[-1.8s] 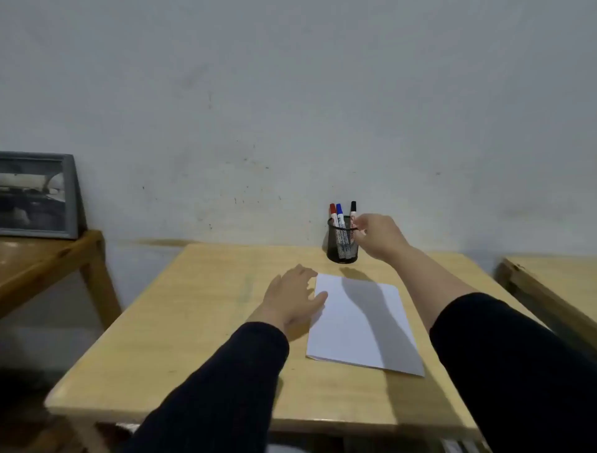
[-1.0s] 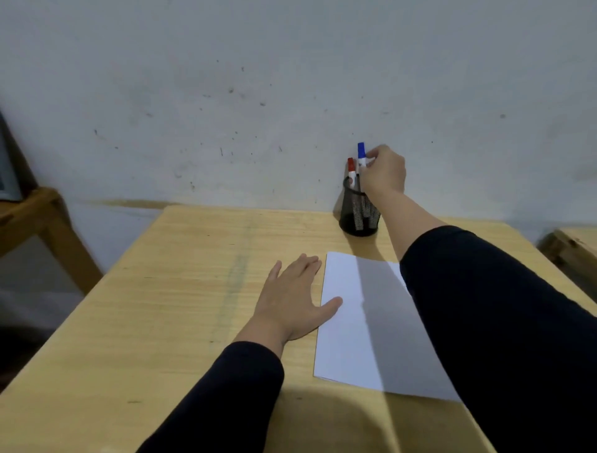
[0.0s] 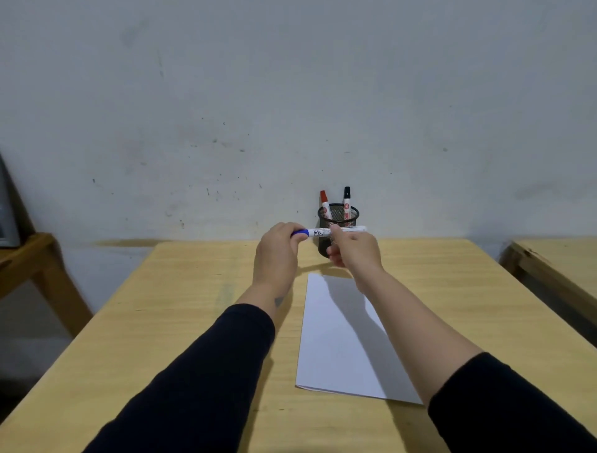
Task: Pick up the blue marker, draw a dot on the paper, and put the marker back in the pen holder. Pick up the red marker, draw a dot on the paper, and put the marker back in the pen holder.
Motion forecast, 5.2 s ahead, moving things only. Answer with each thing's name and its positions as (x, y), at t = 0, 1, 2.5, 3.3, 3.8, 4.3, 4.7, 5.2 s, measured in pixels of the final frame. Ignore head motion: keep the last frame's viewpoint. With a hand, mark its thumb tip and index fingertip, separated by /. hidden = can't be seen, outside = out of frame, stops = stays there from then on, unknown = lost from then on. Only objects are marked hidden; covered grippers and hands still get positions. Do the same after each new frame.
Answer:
blue marker: (329, 231) (342, 255) (354, 243) (348, 236) (344, 211) (340, 188) (338, 215) (338, 215)
blue marker cap: (300, 233) (293, 271) (294, 254) (307, 239) (310, 206) (338, 163) (337, 193) (337, 193)
left hand: (299, 230)/(306, 229) (303, 270)/(286, 258) (299, 256)/(299, 253) (310, 238)/(314, 237) (316, 204)/(320, 208) (351, 233)/(326, 212) (347, 231)/(327, 208) (345, 231)/(326, 209)
right hand: (335, 228)/(329, 245) (321, 249)/(318, 248) (333, 242)/(332, 241) (326, 237)/(323, 238) (331, 207)/(325, 205) (339, 176)/(339, 170) (340, 201)/(346, 191) (328, 195)/(329, 199)

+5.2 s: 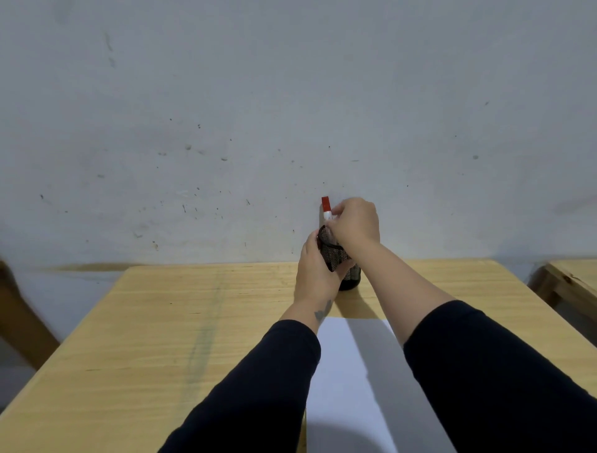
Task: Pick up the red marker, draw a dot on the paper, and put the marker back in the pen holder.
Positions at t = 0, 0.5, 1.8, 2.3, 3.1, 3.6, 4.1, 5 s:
red marker: (331, 229) (346, 246) (371, 271) (357, 295) (337, 300) (360, 285) (378, 280) (362, 283)
red marker cap: (326, 204) (316, 214) hidden (288, 313) (293, 317) (293, 317) (304, 272) (307, 274)
left hand: (351, 259)/(327, 230) (310, 206)/(313, 185) (281, 293)/(283, 301) (298, 312)/(297, 307) (307, 326)/(289, 300) (299, 317)/(301, 289) (305, 275)/(306, 268) (308, 274)/(311, 271)
right hand: (330, 214)/(331, 218) (327, 224)/(324, 219) (354, 261)/(347, 271) (331, 283)/(330, 291) (317, 295)/(314, 313) (332, 279)/(324, 287) (343, 269)/(343, 264) (325, 271)/(324, 267)

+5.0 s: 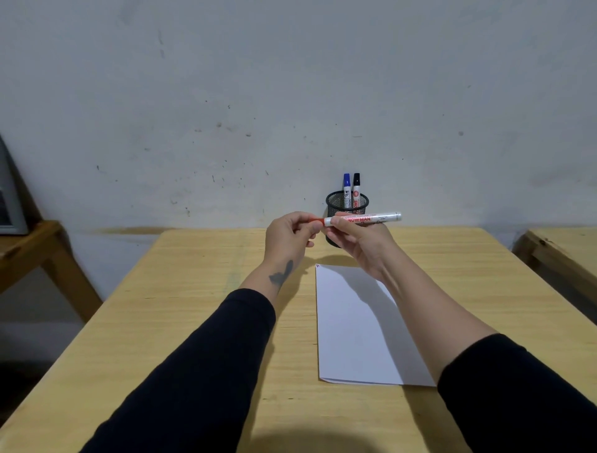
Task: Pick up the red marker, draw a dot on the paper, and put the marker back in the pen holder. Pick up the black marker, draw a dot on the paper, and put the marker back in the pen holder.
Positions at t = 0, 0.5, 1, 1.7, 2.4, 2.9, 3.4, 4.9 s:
red marker: (359, 219) (350, 185) (340, 182) (335, 201) stops
black marker: (356, 201) hidden hidden (356, 202) (359, 192) (347, 208) (352, 227) (350, 246)
red marker cap: (317, 222) (328, 180) (340, 162) (334, 181) stops
black marker cap: (356, 179) hidden hidden (355, 179) (340, 165) (315, 203) (317, 229) (308, 268)
left hand: (318, 224)/(320, 221) (328, 181)/(327, 175) (356, 218)/(329, 194) (354, 223)/(332, 196) (328, 172)/(332, 152) (318, 202)/(316, 200) (314, 229)/(325, 229) (320, 277)/(297, 252)
right hand: (331, 219)/(330, 217) (347, 183)/(338, 179) (339, 174)/(339, 175) (354, 184)/(358, 188) (348, 173)/(346, 172) (344, 207)/(339, 220) (341, 226)/(333, 229) (331, 244)/(330, 260)

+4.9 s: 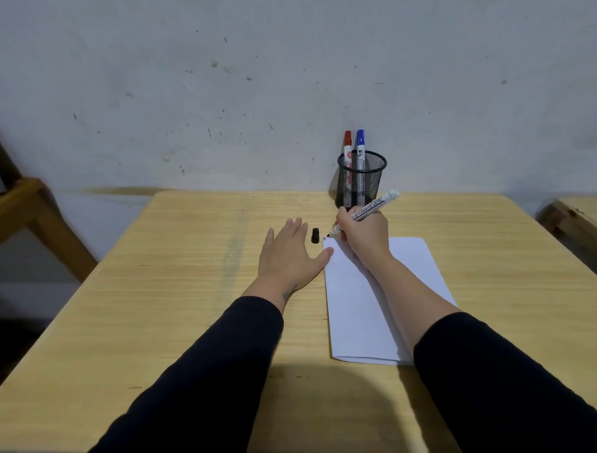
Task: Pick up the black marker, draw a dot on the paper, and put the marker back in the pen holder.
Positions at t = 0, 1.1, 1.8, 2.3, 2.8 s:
black marker: (364, 213) (396, 196) (401, 167) (382, 156) (369, 131)
black marker cap: (315, 235) (317, 219) (343, 169) (331, 158) (347, 120)
left hand: (329, 246)/(304, 218) (316, 219)/(318, 214) (339, 171)/(348, 167) (327, 158)/(335, 158) (344, 118)/(353, 119)
right hand: (343, 210)/(341, 227) (367, 196)/(370, 194) (368, 168)/(364, 165) (354, 161)/(349, 174) (360, 124)/(354, 114)

